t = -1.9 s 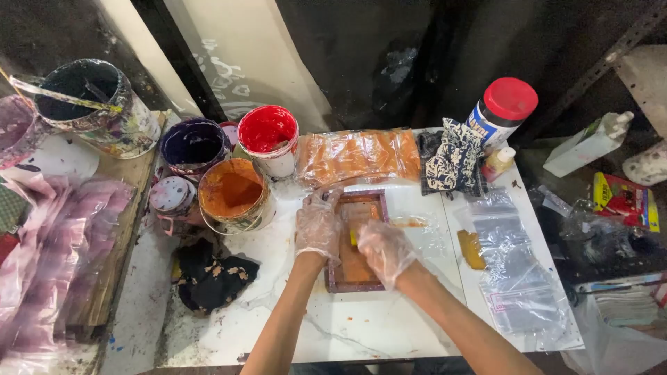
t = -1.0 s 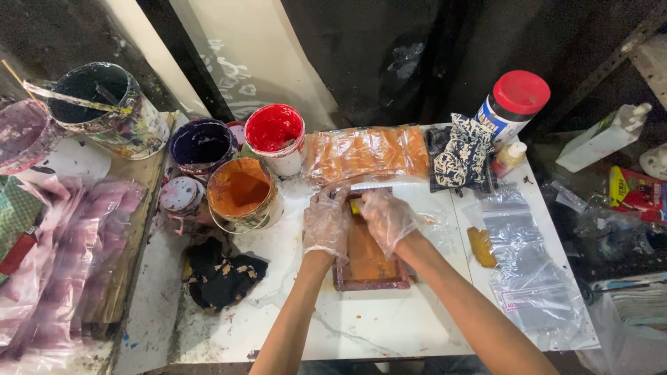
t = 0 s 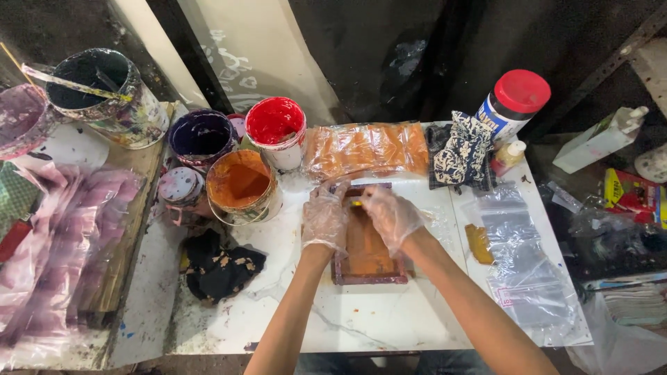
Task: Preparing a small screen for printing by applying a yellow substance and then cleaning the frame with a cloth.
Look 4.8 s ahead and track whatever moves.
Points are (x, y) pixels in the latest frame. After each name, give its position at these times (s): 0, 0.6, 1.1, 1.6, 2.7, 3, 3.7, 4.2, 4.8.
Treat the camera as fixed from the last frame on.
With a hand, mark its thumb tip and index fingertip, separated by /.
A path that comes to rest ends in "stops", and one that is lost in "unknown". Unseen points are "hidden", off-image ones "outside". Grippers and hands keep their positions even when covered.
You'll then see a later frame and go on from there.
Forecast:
small yellow squeegee: (357, 203) (366, 269) (356, 209) (363, 245) (357, 197) (357, 202) (359, 260) (357, 210) (363, 270)
right hand: (370, 219)/(366, 215) (373, 255)/(373, 261) (369, 221)/(367, 221) (380, 249)/(371, 241) (369, 208)/(369, 209) (371, 212)/(371, 212) (387, 298)/(379, 277) (366, 220)/(365, 220) (392, 290)/(368, 266)

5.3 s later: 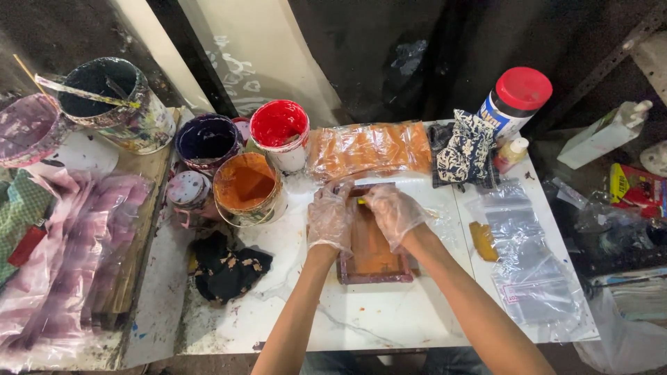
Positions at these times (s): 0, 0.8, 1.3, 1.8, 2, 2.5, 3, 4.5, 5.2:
small yellow squeegee: (362, 201) (371, 260) (363, 212) (370, 266) (371, 245) (364, 212) (372, 262) (435, 171) (435, 171)
left hand: (354, 206)/(354, 187) (351, 208)/(354, 185) (352, 204)/(354, 185) (349, 209)/(355, 186) (346, 208)/(353, 185) (349, 206)/(355, 186) (351, 207)/(355, 186) (342, 208)/(337, 206) (350, 211)/(341, 213)
right hand: (376, 207)/(371, 206) (376, 252)/(375, 252) (372, 214)/(369, 210) (386, 272)/(382, 267) (377, 240)/(375, 234) (368, 218)/(372, 217) (383, 264)/(384, 262) (418, 194)/(407, 164) (416, 197)/(404, 165)

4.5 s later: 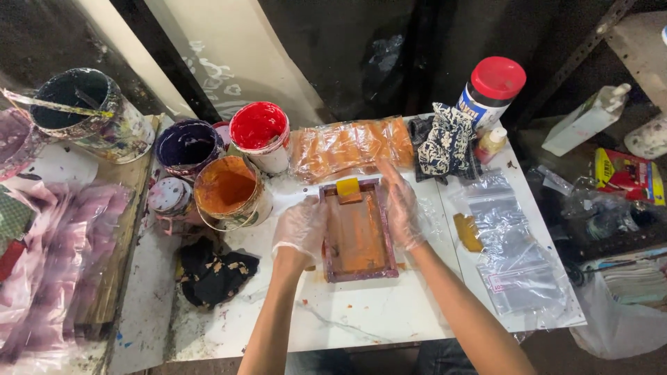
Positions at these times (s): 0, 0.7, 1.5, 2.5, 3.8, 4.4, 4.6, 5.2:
small purple wooden printing screen: (356, 229) (357, 228) (354, 176) (376, 194) (404, 210) (409, 202) stops
clear plastic bag with orange stripes: (429, 217) (429, 217) (429, 217) (429, 217) (345, 230) stops
left hand: (323, 204)/(319, 203) (332, 207)/(325, 210) (318, 155)/(314, 153) (349, 160)/(336, 175) (301, 219)/(305, 212) (303, 225)/(304, 223) (296, 224)/(298, 218) (302, 226)/(305, 228)
right hand: (395, 186)/(385, 157) (393, 189)/(382, 159) (379, 180)/(376, 168) (412, 150)/(410, 149) (428, 216)/(434, 214) (435, 212)/(441, 202) (439, 207)/(445, 197) (436, 206)/(442, 194)

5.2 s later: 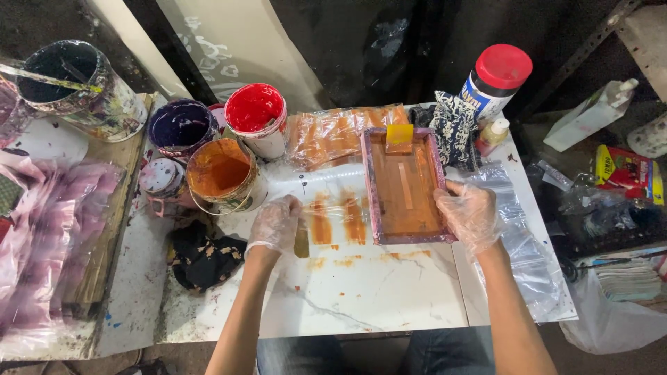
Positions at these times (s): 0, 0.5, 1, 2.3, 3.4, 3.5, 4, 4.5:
small purple wooden printing screen: (406, 186) (414, 182) (418, 180) (385, 199) (377, 212) stops
left hand: (298, 211)/(300, 214) (295, 209)/(295, 204) (286, 204)/(284, 201) (331, 207)/(329, 198) (358, 232)/(344, 216) stops
right hand: (434, 195)/(441, 184) (441, 194)/(448, 183) (447, 192)/(453, 181) (407, 211)/(411, 202) (402, 220)/(411, 215) stops

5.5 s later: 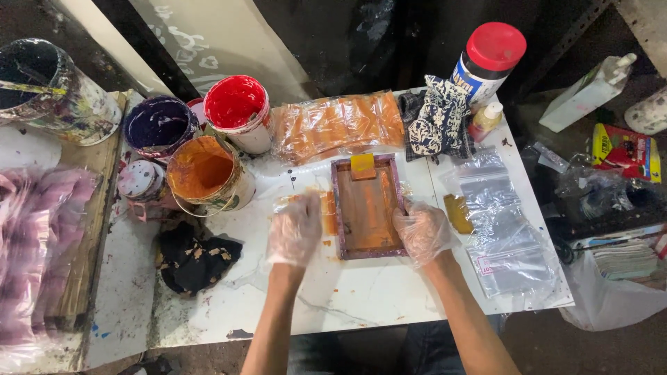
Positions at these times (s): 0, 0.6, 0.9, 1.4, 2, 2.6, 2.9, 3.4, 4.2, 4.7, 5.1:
small yellow squeegee: (362, 166) (362, 166) (362, 166) (354, 159) (353, 165) (359, 217) (360, 232) (357, 173) (367, 196) (371, 175) (358, 170)
left hand: (320, 201)/(320, 207) (346, 177)/(349, 159) (348, 169)/(346, 161) (348, 167)/(348, 158) (351, 169)/(347, 158) (340, 170)/(341, 156) (340, 172)/(340, 157) (346, 169)/(344, 156) (347, 174)/(346, 162) (350, 176)/(349, 164) (350, 170)/(347, 161)
right hand: (398, 214)/(404, 207) (393, 211)/(403, 205) (393, 195)/(407, 193) (370, 162)/(370, 158) (369, 169)/(371, 170) (378, 207)/(392, 213) (395, 217)/(404, 219) (384, 177)/(384, 169) (383, 209)/(392, 222) (382, 185)/(390, 187) (361, 178)/(367, 179)

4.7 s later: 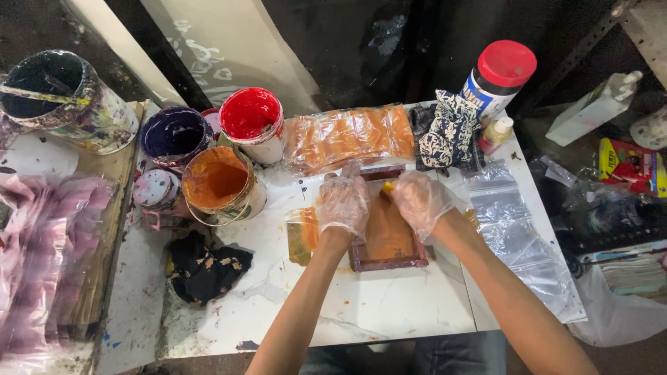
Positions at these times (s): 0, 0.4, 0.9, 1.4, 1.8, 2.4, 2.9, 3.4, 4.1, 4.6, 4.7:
small yellow squeegee: (387, 189) (375, 182) (376, 208) (378, 203) (373, 196) (383, 244) (374, 203) (387, 233) (380, 231) (388, 226) (382, 202)
right hand: (392, 197)/(400, 199) (372, 190)/(378, 191) (389, 219)/(393, 220) (390, 208)/(391, 212) (389, 208)/(387, 207) (395, 244)/(392, 247) (385, 204)/(382, 206) (392, 234)/(394, 238) (391, 237)/(392, 242) (392, 233)/(399, 244) (391, 207)/(396, 211)

